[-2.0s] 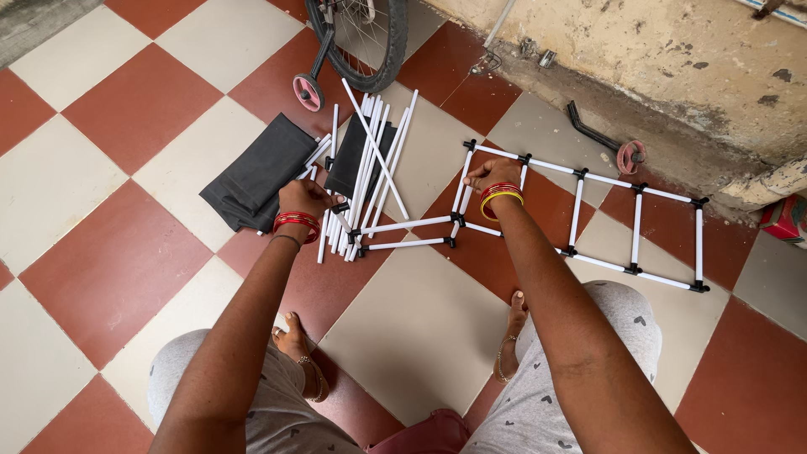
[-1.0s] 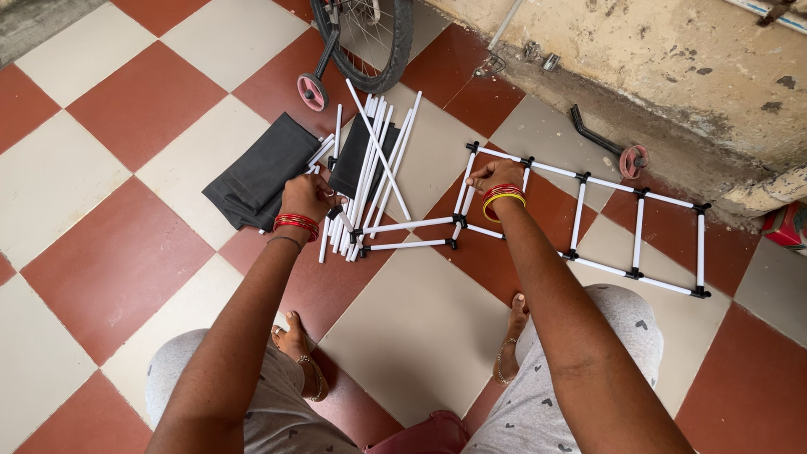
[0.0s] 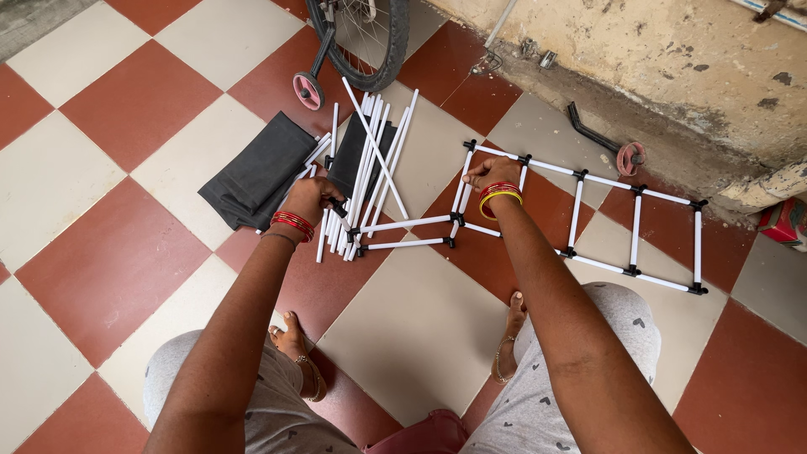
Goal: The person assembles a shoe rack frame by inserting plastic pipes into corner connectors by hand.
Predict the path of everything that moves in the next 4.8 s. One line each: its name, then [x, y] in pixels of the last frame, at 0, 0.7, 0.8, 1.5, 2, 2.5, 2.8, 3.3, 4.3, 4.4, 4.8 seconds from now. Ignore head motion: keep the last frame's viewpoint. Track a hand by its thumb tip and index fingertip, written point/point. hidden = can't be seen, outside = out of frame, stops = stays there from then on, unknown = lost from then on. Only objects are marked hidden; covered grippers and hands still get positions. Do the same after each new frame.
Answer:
black corner connector: [338, 208] [336, 209] [336, 211] [341, 208] [341, 207] [343, 209] [344, 203] [346, 191] stops
small pipe frame section: [403, 228] [404, 229] [403, 230] [402, 228] [397, 226] [408, 223] [404, 218] [410, 217] [417, 217] stops
left hand: [327, 202]/[341, 196] [337, 208]/[334, 198] [336, 207]/[334, 200] [338, 203]/[336, 199] [344, 204]/[337, 196] [350, 208]/[339, 198] [348, 205]/[340, 194] [303, 227]/[307, 224] [315, 245]/[302, 226] [313, 243]/[302, 222] [307, 248]/[304, 240]
right hand: [465, 177]/[470, 177] [467, 174]/[471, 176] [467, 175]/[472, 175] [471, 172]/[474, 172] [411, 225]/[415, 209] [364, 255]/[367, 215] [362, 256]/[364, 214] [371, 262]/[365, 214] [376, 259]/[369, 221] [376, 255]/[368, 219] [377, 251]/[371, 214]

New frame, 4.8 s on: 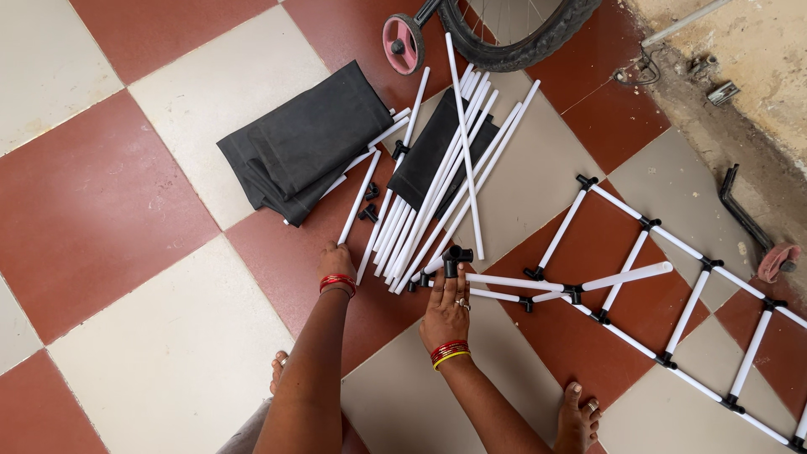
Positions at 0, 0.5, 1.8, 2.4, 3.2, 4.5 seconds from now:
white plastic pipe: [359, 198] [356, 224] [475, 177] [477, 188] [489, 238] [505, 254]
black corner connector: [456, 257] [456, 257] hidden hidden hidden [419, 259]
small pipe frame section: [504, 284] [500, 283] [488, 290] [507, 307] [514, 300] [511, 297]
left hand: [345, 261]/[342, 249] [347, 283]/[340, 261] [429, 210]/[408, 222] [410, 221]/[406, 229] [396, 219]/[406, 233] [391, 214]/[409, 239]
right hand: [439, 310]/[446, 266] [435, 319]/[447, 266] [423, 337]/[430, 266] [450, 229]/[457, 209] [477, 239]/[470, 238] [480, 248]/[483, 257]

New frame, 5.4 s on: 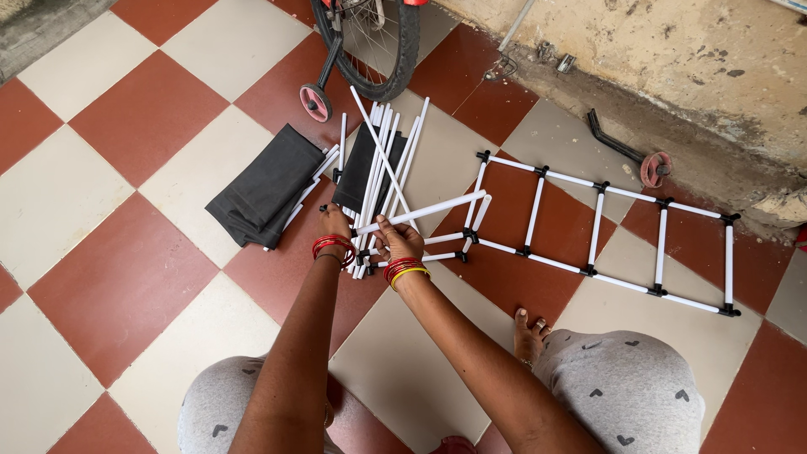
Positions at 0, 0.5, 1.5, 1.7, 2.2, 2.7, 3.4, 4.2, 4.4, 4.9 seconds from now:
white plastic pipe: [420, 212] [420, 212] [422, 217] [422, 216] [421, 223] [420, 227] [423, 223] [428, 222] [428, 221] [430, 197]
small pipe frame section: [431, 243] [429, 244] [432, 249] [432, 249] [438, 255] [417, 262] [439, 257] [434, 255] [438, 256] [438, 245]
left hand: [327, 207]/[353, 224] [329, 207]/[353, 224] [328, 185]/[335, 209] [342, 208]/[343, 227] [355, 236]/[354, 233] [354, 231]/[355, 229] [353, 232]/[354, 227] [362, 232]/[358, 228] [360, 231]/[360, 220] [368, 217]/[364, 219]
right hand: [381, 218]/[385, 225] [385, 224]/[387, 211] [377, 220]/[382, 227] [378, 221]/[382, 226] [383, 230]/[388, 237] [436, 247]/[443, 238] [375, 236]/[374, 226] [381, 225]/[377, 229] [381, 224]/[376, 227] [393, 236]/[391, 228]

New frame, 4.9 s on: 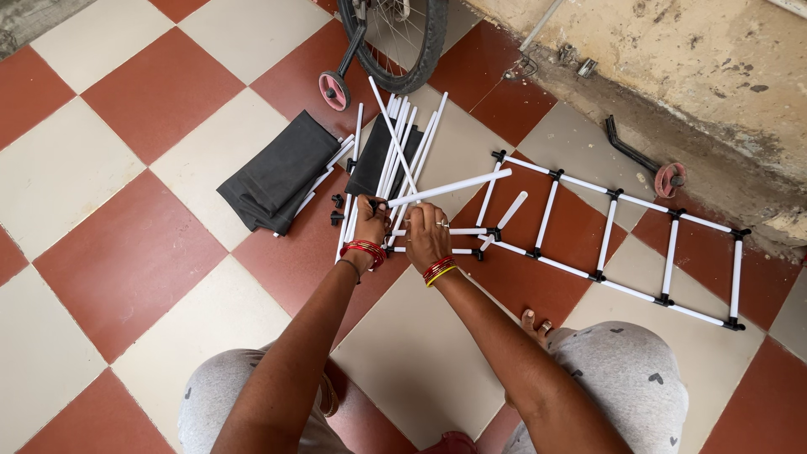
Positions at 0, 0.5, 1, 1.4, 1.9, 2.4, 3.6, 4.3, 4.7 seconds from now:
black corner connector: [337, 218] [337, 218] [337, 218] [337, 218] [337, 218] [337, 218] [360, 241] [384, 270] [389, 268]
small pipe frame section: [454, 235] [446, 230] [446, 225] [450, 225] [451, 223] [454, 224] [449, 219] [443, 230] [444, 231]
left hand: [385, 203]/[382, 205] [387, 198]/[384, 199] [381, 204]/[381, 190] [338, 237]/[343, 229] [343, 236]/[342, 222] [336, 232]/[336, 221] [368, 248]/[362, 240] [380, 284]/[382, 281] [377, 266]/[381, 271]
right hand: [411, 223]/[409, 215] [405, 259]/[402, 219] [410, 265]/[402, 221] [413, 267]/[403, 218] [414, 265]/[405, 219] [412, 254]/[408, 223] [401, 268]/[403, 213] [395, 272]/[391, 250] [396, 274]/[394, 267]

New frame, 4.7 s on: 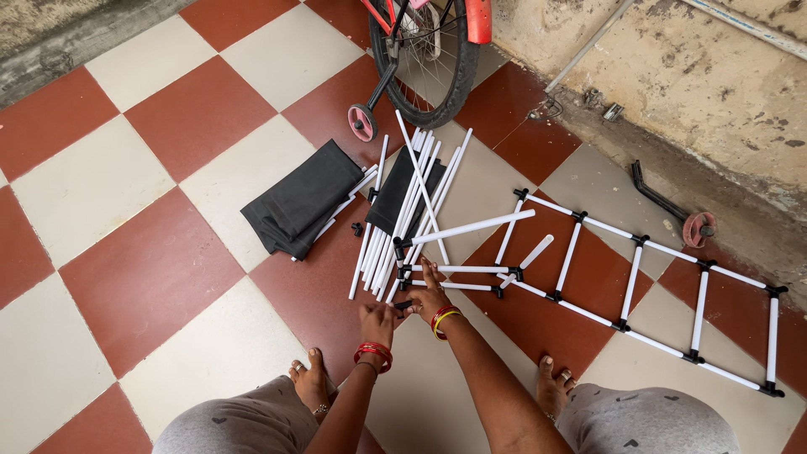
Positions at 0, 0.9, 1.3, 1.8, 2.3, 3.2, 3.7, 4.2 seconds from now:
white plastic pipe: [473, 227] [465, 228] [456, 224] [457, 223] [458, 225] stops
black corner connector: [402, 305] [409, 288] [459, 276] [540, 229] [542, 233] [539, 240] [531, 233] [527, 237]
small pipe frame section: [462, 271] [460, 273] [442, 270] stops
left hand: [391, 303]/[394, 308] [393, 230]/[390, 239] [383, 218]/[388, 233] [378, 221]/[388, 234] [381, 220]/[388, 235] [382, 222]/[389, 236] [383, 223]/[390, 238] [380, 226]/[383, 234]
right hand: [410, 312]/[408, 305] [421, 295]/[419, 283] [465, 285]/[466, 277] [550, 240]/[546, 225] [556, 241]/[546, 226] [543, 240]/[544, 226] [534, 224]/[548, 241] [540, 238]/[541, 230]

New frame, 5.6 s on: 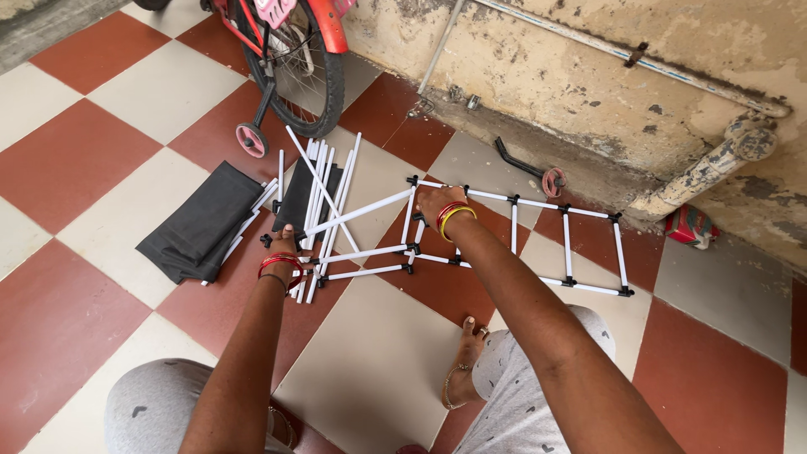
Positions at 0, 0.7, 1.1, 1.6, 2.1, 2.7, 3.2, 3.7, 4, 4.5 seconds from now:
white plastic pipe: [359, 212] [355, 212] [356, 211] [333, 215] [335, 218] [338, 218] [348, 208] [332, 225] [331, 228] [333, 235]
black corner connector: [300, 236] [298, 235] [298, 235] [270, 243] [272, 248] [278, 247] stops
black corner connector: [419, 216] [415, 213] [417, 208] [398, 210] [395, 209] [405, 222] [402, 218] [401, 221] [402, 219] [406, 215]
small pipe frame section: [363, 256] [363, 256] [364, 255] [346, 260] [346, 262] [351, 261] [363, 252] [380, 252] [379, 251] [386, 250]
left hand: [289, 224]/[296, 233] [284, 223]/[290, 231] [285, 225]/[290, 232] [259, 230]/[273, 239] [260, 230]/[271, 235] [266, 233]/[277, 235] [321, 219]/[323, 193] [385, 207]/[395, 191] [378, 214]/[386, 208] [381, 222]/[388, 213]
right hand: [424, 207]/[430, 205] [420, 209]/[421, 198] [416, 208]/[427, 204] [396, 210]/[408, 208] [389, 204]/[410, 221] [402, 211]/[409, 212] [400, 205]/[407, 209] [399, 206]/[403, 211] [401, 204]/[404, 208] [406, 201]/[409, 205]

